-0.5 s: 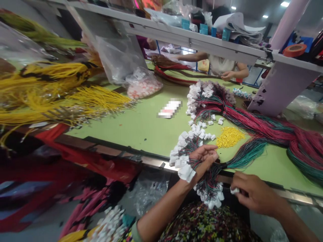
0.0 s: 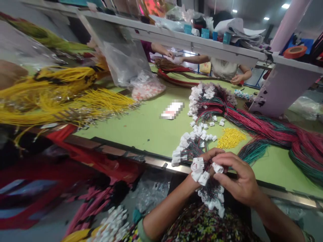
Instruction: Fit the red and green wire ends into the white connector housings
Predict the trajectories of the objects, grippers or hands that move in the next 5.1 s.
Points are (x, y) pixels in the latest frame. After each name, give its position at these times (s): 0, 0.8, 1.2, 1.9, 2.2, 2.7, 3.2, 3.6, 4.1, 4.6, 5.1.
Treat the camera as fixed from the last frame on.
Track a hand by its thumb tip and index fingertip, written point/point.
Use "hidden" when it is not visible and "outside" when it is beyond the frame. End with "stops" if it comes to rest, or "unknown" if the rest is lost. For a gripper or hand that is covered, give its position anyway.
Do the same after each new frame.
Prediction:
bunch of red and green wires with white connectors: (194, 171) (196, 176) (197, 189) (197, 187) (196, 187) (191, 176) (192, 177) (193, 179) (196, 180) (192, 161) (207, 164)
white connector housing: (218, 167) (222, 167) (223, 173) (223, 172) (223, 173) (217, 160) (217, 160) (218, 161) (220, 162) (232, 189) hidden
right hand: (216, 173)/(212, 165) (227, 162)/(225, 159) (217, 153)/(216, 153) (222, 151)/(220, 154) (222, 153)/(219, 154) (223, 152)/(220, 153) (224, 162)/(217, 160) (223, 161)/(221, 161) (222, 160)/(223, 158) (231, 191)/(228, 189) (216, 168)/(215, 156)

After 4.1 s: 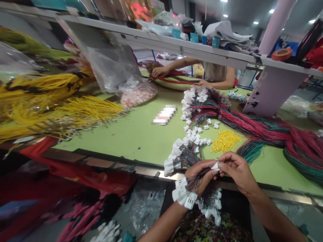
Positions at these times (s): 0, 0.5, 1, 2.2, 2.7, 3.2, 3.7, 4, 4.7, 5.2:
bunch of red and green wires with white connectors: (191, 187) (186, 168) (203, 170) (184, 182) (183, 182) (182, 180) (183, 180) (184, 180) (194, 189) (196, 192)
white connector housing: (216, 167) (230, 194) hidden hidden hidden hidden hidden hidden hidden hidden
white connector housing: hidden hidden (210, 171) (205, 156) (205, 156) (205, 156) (206, 157) (207, 157) (215, 163) (216, 165)
left hand: (216, 170)/(217, 163) (212, 155)/(211, 149) (222, 163)/(220, 153) (205, 160)/(206, 154) (205, 160)/(205, 154) (205, 160)/(205, 154) (206, 161)/(207, 156) (209, 162)/(210, 156) (214, 167)/(217, 161) (215, 169)/(218, 162)
right hand: (218, 164)/(219, 162) (228, 195)/(225, 194) (211, 174)/(209, 161) (215, 153)/(213, 155) (217, 155)/(214, 158) (215, 156)/(212, 158) (212, 156)/(211, 159) (215, 157)/(212, 157) (221, 164)/(216, 164) (221, 166)/(216, 166)

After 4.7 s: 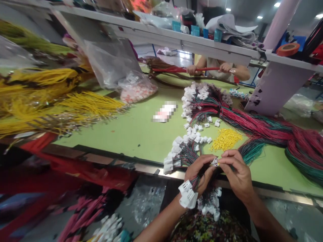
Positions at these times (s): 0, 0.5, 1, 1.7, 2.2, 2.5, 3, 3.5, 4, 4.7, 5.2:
bunch of red and green wires with white connectors: (193, 188) (195, 192) (197, 193) (189, 168) (205, 166) (200, 178) (196, 182) (193, 180) (191, 177) stops
white connector housing: hidden hidden hidden hidden (210, 172) (222, 171) (219, 164) (214, 158) stops
left hand: (214, 166)/(217, 160) (215, 168)/(219, 162) (215, 167)/(220, 162) (211, 156)/(215, 151) (220, 159)/(223, 156) (222, 175)/(225, 163) (218, 168)/(221, 162) (212, 161)/(214, 156) (213, 160)/(215, 156) stops
right hand: (221, 164)/(217, 163) (221, 165)/(216, 165) (218, 164)/(219, 160) (228, 186)/(224, 189) (211, 178)/(211, 167) (226, 175)/(220, 169) (232, 154)/(229, 154) (225, 152)/(224, 153) (225, 152)/(224, 155) (225, 154)/(225, 156) (224, 153)/(222, 154)

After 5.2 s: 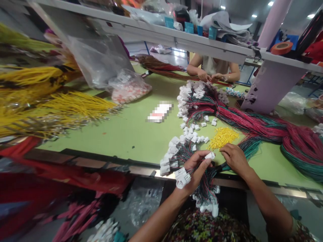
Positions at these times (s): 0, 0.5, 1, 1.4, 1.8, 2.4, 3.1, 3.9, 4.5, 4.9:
bunch of red and green wires with white connectors: (188, 175) (188, 174) (188, 174) (188, 174) (188, 175) (184, 175) (184, 174) (182, 182) (189, 181) (192, 167)
white connector housing: (210, 156) (210, 155) (210, 155) (210, 155) (210, 155) (208, 155) (208, 155) (210, 162) (216, 162) (224, 197)
left hand: (211, 159)/(212, 155) (211, 158)/(211, 154) (211, 158)/(212, 154) (211, 158)/(211, 154) (211, 158)/(211, 154) (208, 158)/(210, 154) (209, 158)/(210, 154) (211, 168)/(212, 159) (216, 167)/(217, 159) (212, 151)/(216, 153)
right hand: (222, 152)/(219, 153) (220, 151)/(220, 152) (220, 150)/(218, 152) (218, 152)/(219, 153) (220, 151)/(217, 153) (218, 151)/(216, 153) (218, 155)/(215, 157) (216, 162)/(213, 163) (218, 165)/(217, 159) (229, 196)/(224, 199)

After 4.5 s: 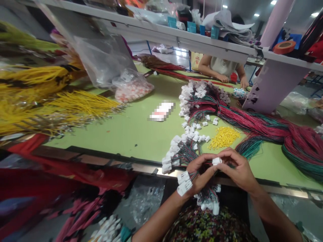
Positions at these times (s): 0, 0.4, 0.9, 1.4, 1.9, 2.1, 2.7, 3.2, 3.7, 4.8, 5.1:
bunch of red and green wires with white connectors: (190, 179) (193, 166) (204, 168) (198, 178) (194, 175) (193, 175) (193, 177) (197, 181) (192, 176) (187, 168) (188, 168)
white connector housing: (217, 161) (225, 196) hidden hidden hidden hidden hidden hidden hidden hidden hidden
white connector housing: hidden hidden (214, 170) (222, 159) (217, 162) (216, 163) (217, 163) (218, 165) (216, 165) (209, 156) (210, 156)
left hand: (217, 166)/(218, 158) (213, 150)/(217, 152) (220, 164)/(221, 156) (218, 164)/(222, 158) (217, 167)/(218, 158) (216, 167)/(216, 159) (215, 167)/(220, 161) (217, 168)/(223, 163) (215, 168)/(218, 162) (210, 160)/(210, 154) (211, 160)/(212, 155)
right hand: (218, 164)/(217, 159) (230, 195)/(224, 198) (213, 173)/(212, 168) (221, 161)/(224, 162) (219, 166)/(220, 162) (220, 167)/(218, 164) (223, 164)/(220, 164) (222, 165)/(222, 168) (221, 162)/(219, 166) (219, 151)/(216, 153) (218, 152)/(216, 152)

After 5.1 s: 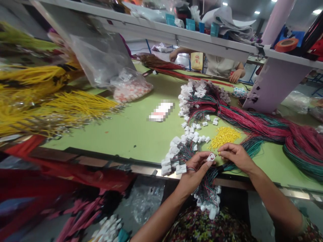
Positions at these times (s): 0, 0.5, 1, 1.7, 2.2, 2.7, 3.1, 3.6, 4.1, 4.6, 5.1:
bunch of red and green wires with white connectors: (188, 169) (190, 168) (189, 164) (186, 164) (187, 170) (191, 178) (191, 179) (192, 179) (193, 178) stops
white connector housing: (211, 157) (212, 157) (211, 154) (207, 153) (211, 160) (216, 166) stops
left hand: (212, 161)/(213, 156) (214, 161)/(214, 156) (213, 158)/(212, 153) (210, 156)/(208, 152) (211, 164)/(212, 158) (214, 168)/(219, 162) (214, 168)/(219, 162) (215, 168)/(220, 162) stops
right hand: (218, 153)/(216, 153) (218, 158)/(216, 159) (219, 158)/(215, 158) (208, 171)/(209, 172) (221, 165)/(219, 167) (222, 167)/(219, 168) (221, 166)/(217, 167) (218, 164)/(220, 162) (219, 164)/(219, 164) (219, 163)/(220, 164) (220, 163)/(221, 166)

